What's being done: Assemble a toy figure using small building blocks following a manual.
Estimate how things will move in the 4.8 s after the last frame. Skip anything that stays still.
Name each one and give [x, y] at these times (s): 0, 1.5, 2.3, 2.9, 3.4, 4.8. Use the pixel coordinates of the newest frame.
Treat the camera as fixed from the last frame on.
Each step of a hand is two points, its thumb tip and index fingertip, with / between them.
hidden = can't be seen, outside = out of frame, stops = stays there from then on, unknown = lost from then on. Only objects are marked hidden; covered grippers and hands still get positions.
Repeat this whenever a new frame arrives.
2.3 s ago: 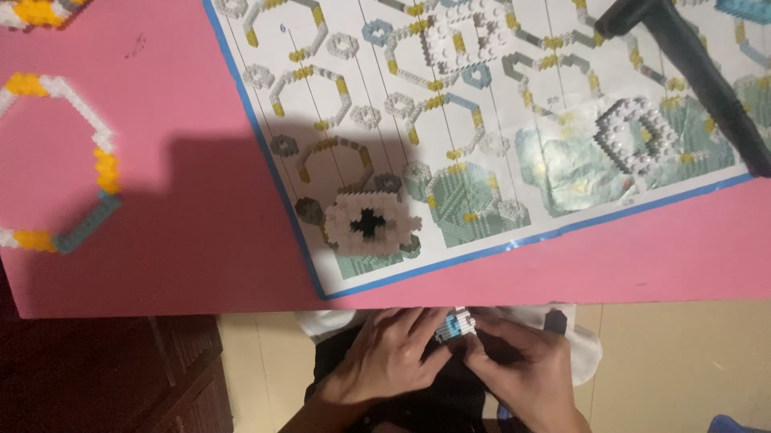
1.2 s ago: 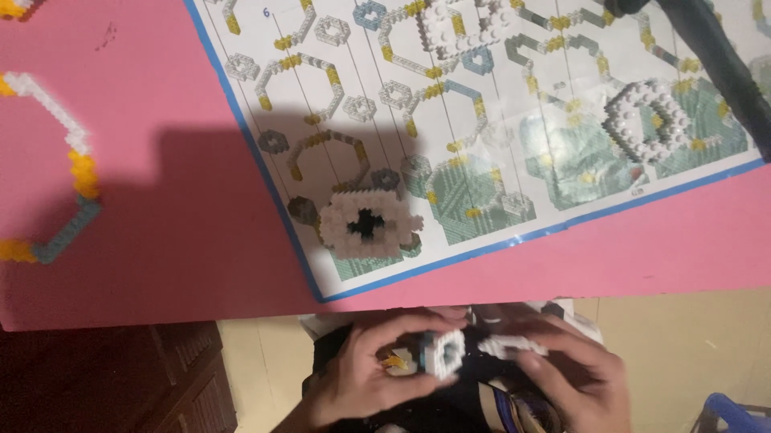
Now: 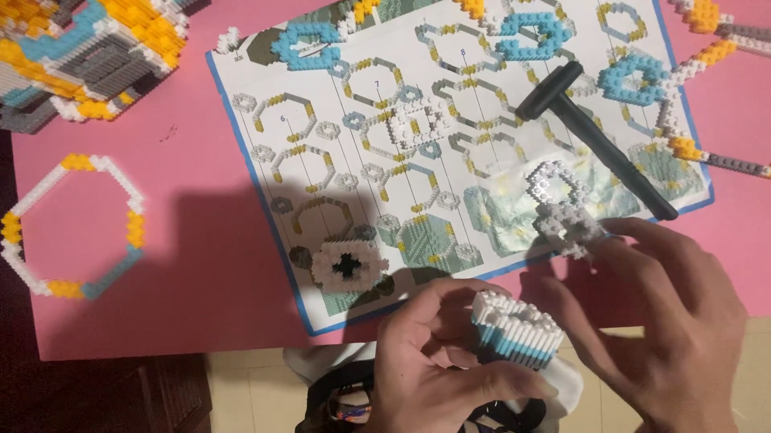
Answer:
white, blue and grey block stack: [516, 330] [516, 364] [492, 355] [520, 432] [515, 424] [492, 354]
flat white block ring: [567, 229] [538, 367] [541, 379] [547, 406] outside [513, 369]
left hand: [532, 389]/[506, 300] [530, 412]/[519, 335] [517, 396]/[507, 327] outside/[547, 413] outside/[536, 408] [515, 376]/[486, 327]
right hand: [542, 294]/[598, 247] [523, 395]/[542, 337] [504, 418]/[530, 344] outside outside [485, 404]/[514, 340]

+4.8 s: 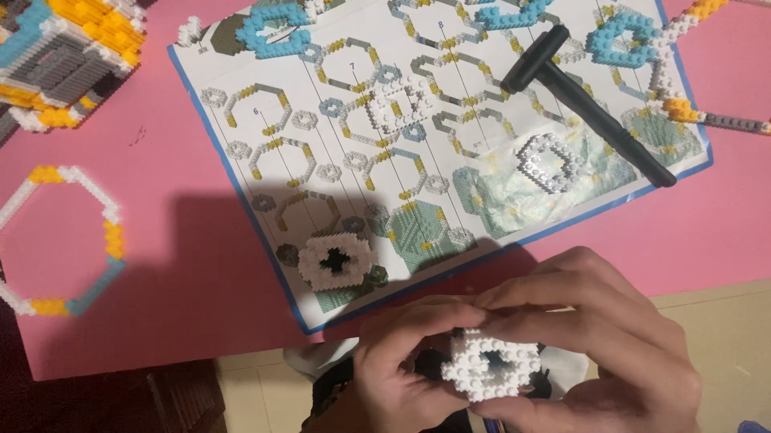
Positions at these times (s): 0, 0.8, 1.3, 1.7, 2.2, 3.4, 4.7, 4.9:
white, blue and grey block stack: [475, 349] [474, 346] [476, 343] [475, 348] [482, 397] [255, 237] [244, 240] [244, 240]
white, blue and grey block stack: [336, 261] [336, 261] [336, 261] [336, 261] [336, 261] [343, 263] [445, 376] [448, 381]
flat white block ring: [494, 367] [500, 367] [504, 363] [505, 368] [559, 302] hidden [472, 251] [472, 251]
left hand: [500, 369]/[467, 321] [490, 399]/[454, 309] [481, 401]/[477, 299] [498, 407]/[492, 320] [473, 418]/[492, 375] [282, 267]/[233, 212] [428, 366]/[438, 352] [434, 371]/[443, 352]
right hand: [466, 406]/[494, 335] [467, 402]/[497, 333] [481, 393]/[507, 328] [488, 408]/[509, 342] [536, 339]/[578, 278] [340, 320]/[352, 224] [479, 397]/[466, 362] [471, 398]/[460, 373]

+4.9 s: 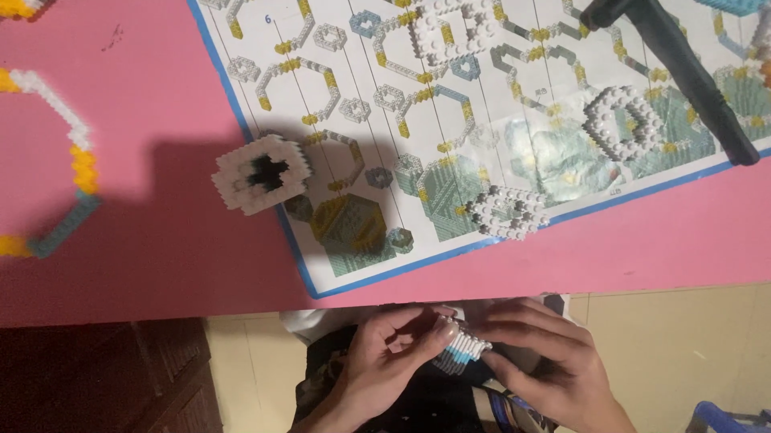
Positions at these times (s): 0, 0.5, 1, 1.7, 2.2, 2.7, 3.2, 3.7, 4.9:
white, blue and grey block stack: [461, 348] [448, 331] [447, 329] [444, 332] [453, 374] [453, 370] [453, 370] [450, 374] [443, 384]
left hand: [450, 337]/[458, 317] [444, 338]/[445, 316] [444, 342]/[443, 312] [454, 354]/[457, 319] [464, 406]/[448, 348] [454, 396]/[459, 357] [456, 392]/[455, 353] [457, 398]/[458, 359] [447, 413]/[452, 379]
right hand: [485, 366]/[477, 341] [478, 364]/[471, 332] [482, 355]/[471, 325] [480, 364]/[466, 339] [484, 414]/[481, 393] [488, 410]/[477, 390] [488, 409]/[476, 391] [481, 409]/[476, 395] [476, 422]/[466, 407]

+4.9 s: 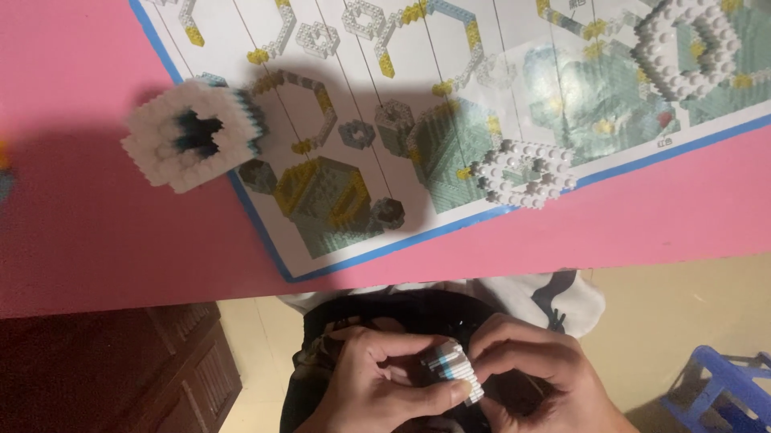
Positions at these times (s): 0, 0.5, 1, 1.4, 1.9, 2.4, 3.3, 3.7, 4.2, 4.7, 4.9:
white, blue and grey block stack: [193, 133] [193, 133] [193, 133] [193, 133] [193, 133] [193, 133] [193, 133] [193, 133] [215, 124] [269, 175] [297, 187]
white, blue and grey block stack: [451, 367] [449, 355] [444, 348] [437, 341] [429, 338] [438, 355] [415, 333] [502, 283] [409, 197] [443, 205] [463, 209]
flat white block ring: hidden hidden hidden [458, 348] [470, 349] [669, 412] [491, 29] stops
left hand: [455, 395]/[461, 357] [450, 393]/[456, 334] [451, 387]/[458, 324] [446, 377]/[460, 324] [446, 382]/[455, 320] [466, 380]/[469, 346] [409, 346]/[414, 265] [373, 306]/[363, 235] [253, 180]/[122, 67] [295, 233]/[188, 108] [297, 239]/[246, 149]
right hand: [486, 403]/[476, 389] [483, 397]/[472, 372] [476, 392]/[472, 367] [465, 384]/[464, 358] [484, 388]/[480, 361] [726, 408]/[697, 400] [524, 361]/[527, 309] [465, 330]/[547, 252] [398, 265]/[418, 143] [431, 273]/[444, 157] [449, 279]/[463, 167]

